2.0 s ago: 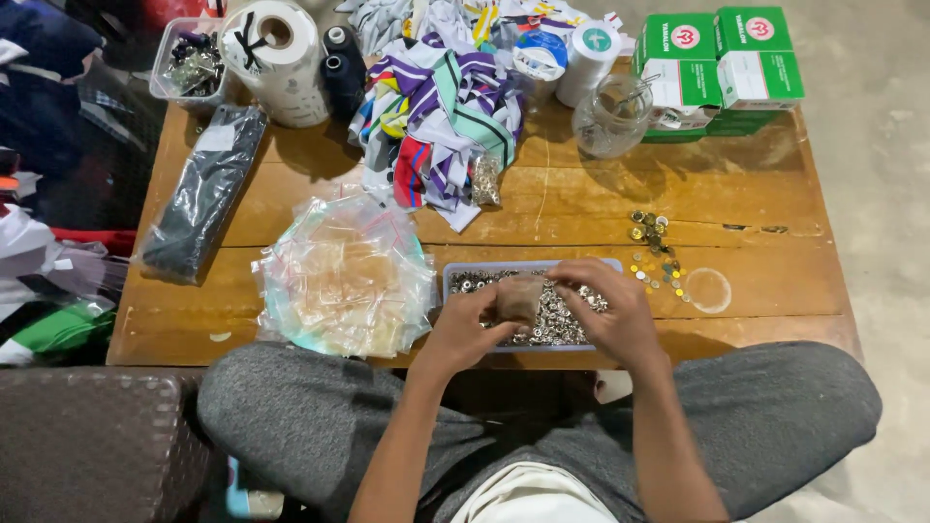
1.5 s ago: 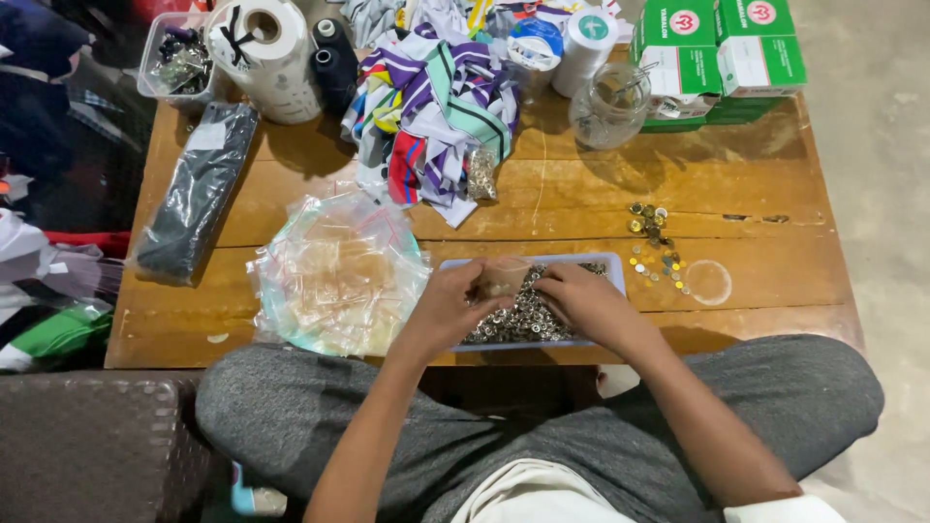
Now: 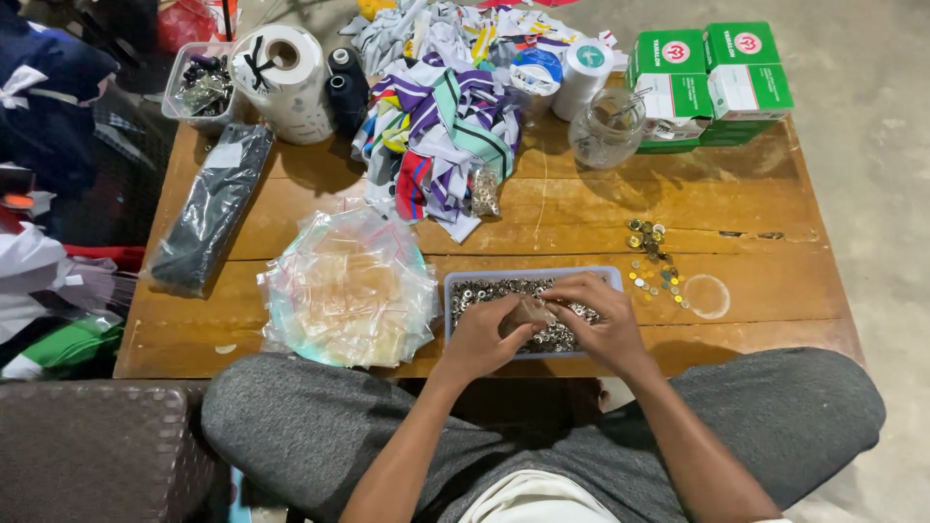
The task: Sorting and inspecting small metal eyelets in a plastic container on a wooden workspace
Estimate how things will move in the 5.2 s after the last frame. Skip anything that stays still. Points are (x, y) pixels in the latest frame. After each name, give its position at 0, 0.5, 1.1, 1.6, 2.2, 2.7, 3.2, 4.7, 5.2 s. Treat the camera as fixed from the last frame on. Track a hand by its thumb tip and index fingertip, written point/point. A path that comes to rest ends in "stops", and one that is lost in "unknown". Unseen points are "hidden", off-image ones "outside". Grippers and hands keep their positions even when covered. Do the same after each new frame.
small clear zip bag: (529, 314) (530, 314) (506, 303) (499, 281) (504, 286) (518, 304) (504, 294) (531, 313) (511, 298)
left hand: (538, 328)/(531, 307) (537, 330)/(535, 309) (517, 301)/(516, 285) (519, 297)/(505, 266) (517, 303)/(508, 270) (545, 322)/(519, 299) (525, 302)/(519, 284) (539, 329)/(535, 299) (533, 311)/(525, 287)
right hand: (549, 306)/(545, 296) (550, 310)/(543, 299) (550, 306)/(538, 297) (546, 319)/(536, 302) (550, 298)/(542, 287) (560, 289)/(550, 283) (550, 296)/(542, 288) (548, 305)/(546, 291) (563, 287)/(555, 277)

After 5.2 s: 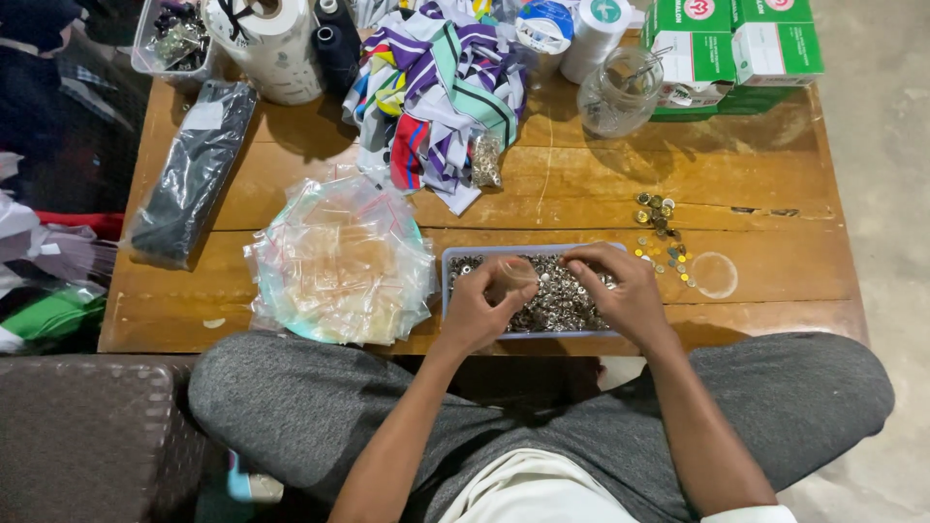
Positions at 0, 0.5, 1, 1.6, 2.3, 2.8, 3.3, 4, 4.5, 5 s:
small clear zip bag: (513, 278) (510, 261) (512, 270) (514, 274) (519, 273) (507, 264) (505, 265) (512, 272) (505, 271) (495, 268)
left hand: (536, 293)/(528, 266) (527, 283)/(510, 257) (530, 284)/(518, 257) (535, 283)/(522, 257) (532, 279)/(523, 251) (524, 278)/(508, 251) (522, 277)/(509, 251) (532, 285)/(520, 250) (519, 280)/(516, 253) (503, 275)/(505, 251)
right hand: (568, 268)/(561, 256) (542, 292)/(537, 279) (555, 284)/(547, 271) (562, 272)/(555, 261) (570, 261)/(563, 251) (552, 291)/(545, 279) (550, 283)/(546, 271) (553, 286)/(548, 272) (536, 305)/(531, 292) (548, 289)/(545, 280)

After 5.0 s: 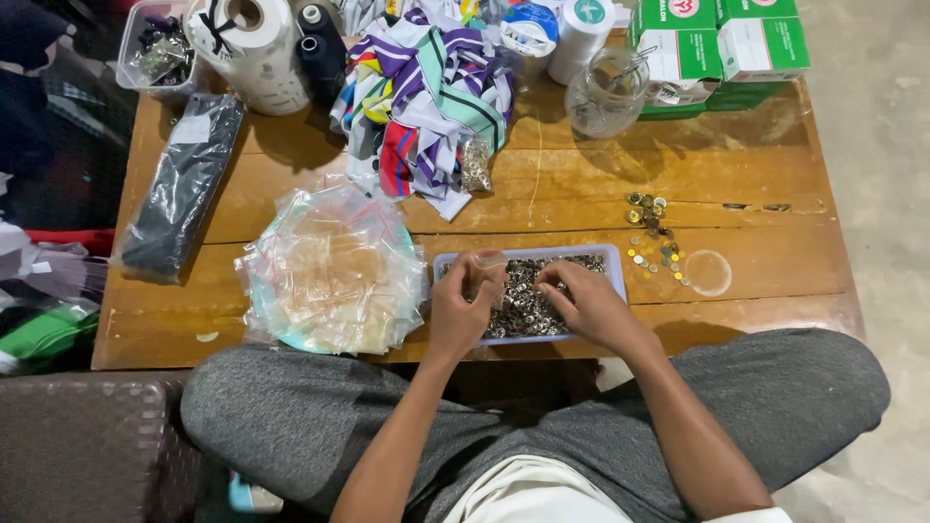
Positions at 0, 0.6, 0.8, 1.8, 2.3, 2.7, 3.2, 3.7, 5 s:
small clear zip bag: (485, 273) (508, 282) (479, 272) (511, 279) (515, 282) (512, 287) (510, 287) (498, 278) (521, 286)
left hand: (494, 280)/(495, 255) (517, 288)/(519, 262) (482, 270)/(483, 247) (521, 288)/(518, 264) (524, 293)/(524, 263) (526, 295)/(525, 269) (528, 297)/(529, 280) (500, 271)/(509, 263) (529, 293)/(535, 277)
right hand: (540, 292)/(538, 283) (536, 268)/(530, 259) (523, 280)/(511, 269) (538, 276)/(541, 264) (541, 283)/(536, 271) (532, 283)/(529, 269) (529, 274)/(529, 263) (558, 275)/(544, 263) (546, 290)/(543, 280)

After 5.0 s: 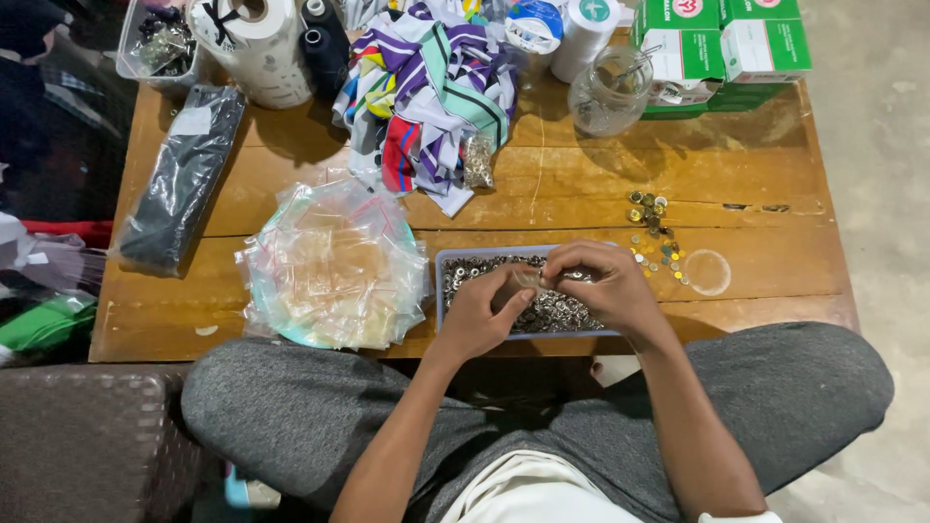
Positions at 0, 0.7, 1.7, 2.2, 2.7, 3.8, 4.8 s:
small clear zip bag: (523, 283) (515, 271) (523, 295) (495, 277) (498, 270) (517, 286) (505, 276)
left hand: (531, 290)/(538, 275) (523, 297)/(520, 264) (534, 315)/(528, 279) (510, 275)/(512, 258) (517, 265)/(513, 253) (530, 302)/(528, 274) (533, 293)/(516, 253)
right hand: (548, 288)/(546, 277) (551, 258)/(548, 247) (537, 286)/(526, 274) (538, 297)/(530, 285) (552, 287)/(539, 272) (540, 282)/(527, 273) (540, 288)/(541, 277)

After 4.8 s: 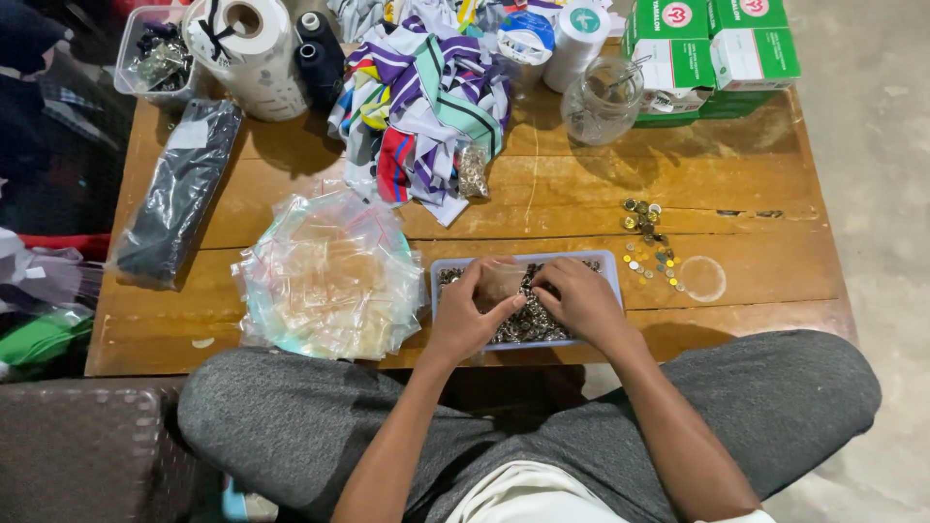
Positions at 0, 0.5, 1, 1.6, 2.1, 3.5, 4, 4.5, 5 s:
small clear zip bag: (500, 282) (501, 281) (501, 283) (501, 284) (486, 277) (482, 279) (478, 278) (500, 283) (507, 279)
left hand: (527, 299)/(511, 259) (526, 294)/(511, 261) (527, 298)/(513, 265) (528, 299)/(513, 263) (514, 284)/(495, 252) (495, 272)/(503, 261) (494, 274)/(493, 258) (517, 291)/(516, 271) (525, 302)/(516, 260)
right hand: (537, 293)/(537, 283) (538, 289)/(535, 276) (534, 293)/(533, 282) (527, 295)/(530, 283) (527, 293)/(524, 283) (532, 276)/(525, 269) (516, 288)/(515, 278) (534, 272)/(534, 266) (556, 262)/(548, 253)

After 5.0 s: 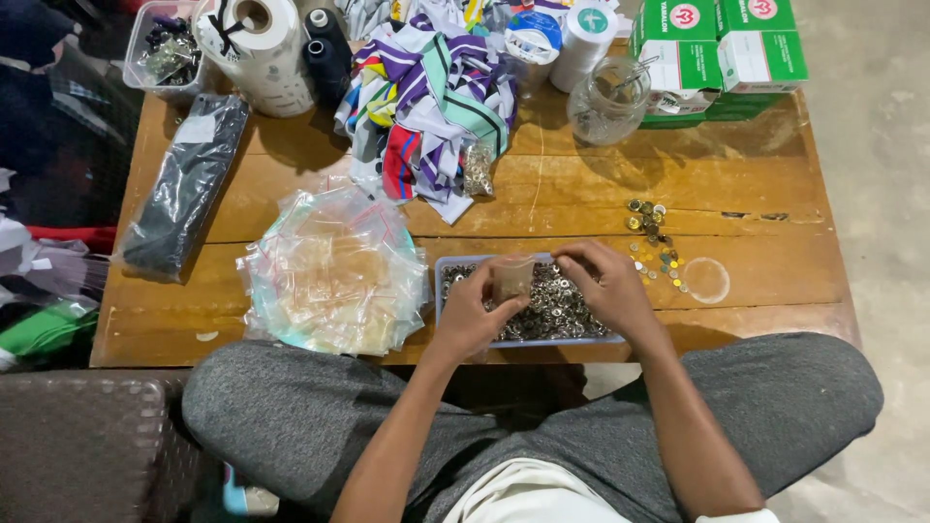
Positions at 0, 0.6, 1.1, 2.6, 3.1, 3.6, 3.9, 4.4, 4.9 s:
small clear zip bag: (511, 278) (501, 272) (521, 292) (497, 269) (507, 281) (521, 294) (499, 280) stops
left hand: (529, 301)/(520, 259) (530, 291)/(510, 263) (538, 310)/(527, 278) (520, 283)/(501, 276) (520, 297)/(504, 285) (533, 316)/(533, 280) (522, 289)/(513, 271) (516, 281)/(507, 267) (513, 278)/(507, 267)
right hand: (560, 261)/(553, 252) (549, 294)/(544, 281) (540, 282)/(536, 276) (552, 296)/(550, 282) (541, 292)/(543, 283) (548, 278)/(538, 266) (568, 273)/(563, 260) (539, 297)/(529, 276) (563, 288)/(547, 267)

